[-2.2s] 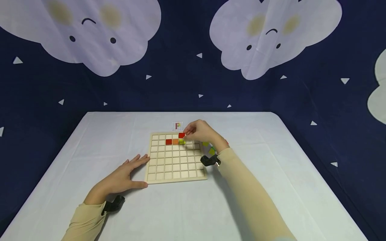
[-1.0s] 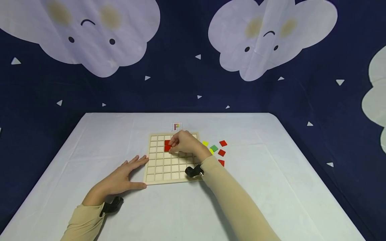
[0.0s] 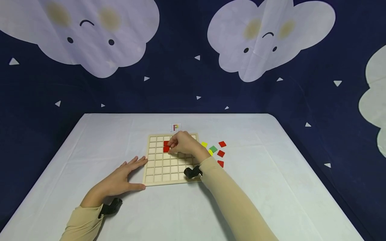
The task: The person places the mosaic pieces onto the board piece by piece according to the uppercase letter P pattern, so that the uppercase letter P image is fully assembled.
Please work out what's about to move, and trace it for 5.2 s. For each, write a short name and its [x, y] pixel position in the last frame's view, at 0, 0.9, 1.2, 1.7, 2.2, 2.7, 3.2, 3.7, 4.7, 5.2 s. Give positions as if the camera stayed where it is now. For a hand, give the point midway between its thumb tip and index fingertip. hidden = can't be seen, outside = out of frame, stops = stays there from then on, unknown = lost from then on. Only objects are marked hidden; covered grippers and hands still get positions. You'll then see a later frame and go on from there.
right hand: [169, 151] [170, 148] [177, 143] [196, 137] [215, 139] [224, 145] stops

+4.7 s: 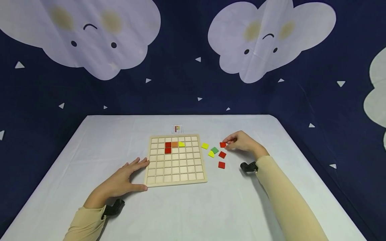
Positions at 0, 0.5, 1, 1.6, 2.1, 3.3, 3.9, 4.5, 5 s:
red square mosaic tile: [223, 145] [222, 145] [213, 139] [198, 139] [184, 145] [168, 156] stops
right hand: [225, 146] [224, 146] [215, 141] [200, 142] [186, 146] [170, 159] stops

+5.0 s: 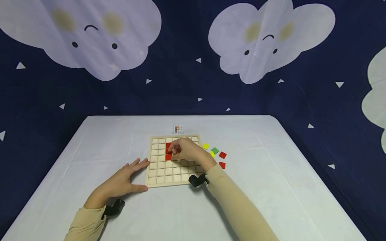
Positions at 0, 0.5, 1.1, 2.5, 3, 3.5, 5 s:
right hand: [172, 157] [191, 147] [216, 149] [224, 157] [224, 158] [224, 157] [220, 151]

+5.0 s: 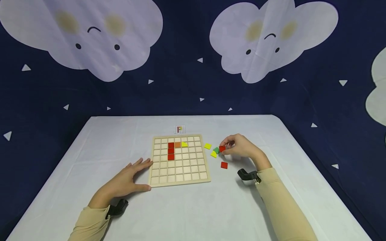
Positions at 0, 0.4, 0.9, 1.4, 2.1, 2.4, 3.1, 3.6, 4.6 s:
red square mosaic tile: [222, 149] [214, 141] [203, 142] [194, 147] [182, 155] [176, 157] [172, 163] stops
right hand: [222, 151] [214, 144] [203, 144] [193, 149] [181, 158] [177, 160] [171, 166] stops

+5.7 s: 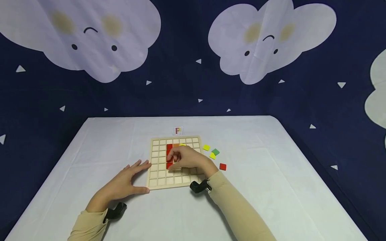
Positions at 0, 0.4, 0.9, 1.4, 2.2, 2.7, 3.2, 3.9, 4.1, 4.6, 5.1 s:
red square mosaic tile: [223, 167] [223, 167] [223, 167] [223, 167] [222, 166] [220, 164] [205, 163] [178, 169] [174, 171] [170, 172] [169, 172]
right hand: [170, 166] [192, 155] [217, 160] [224, 165] [226, 168] [224, 167] [209, 165] [182, 171] [177, 172] [173, 175] [173, 175]

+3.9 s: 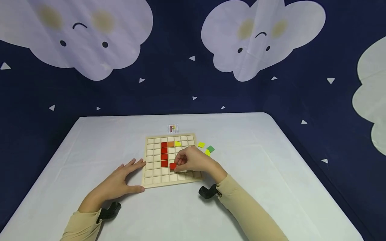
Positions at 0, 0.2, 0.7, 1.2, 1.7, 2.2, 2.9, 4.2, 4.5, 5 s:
red square mosaic tile: [173, 167] [169, 169] [165, 171] stops
right hand: [177, 169] [172, 170] [168, 173] [168, 173] [168, 173] [167, 173] [167, 173] [195, 150] [207, 146] [212, 149]

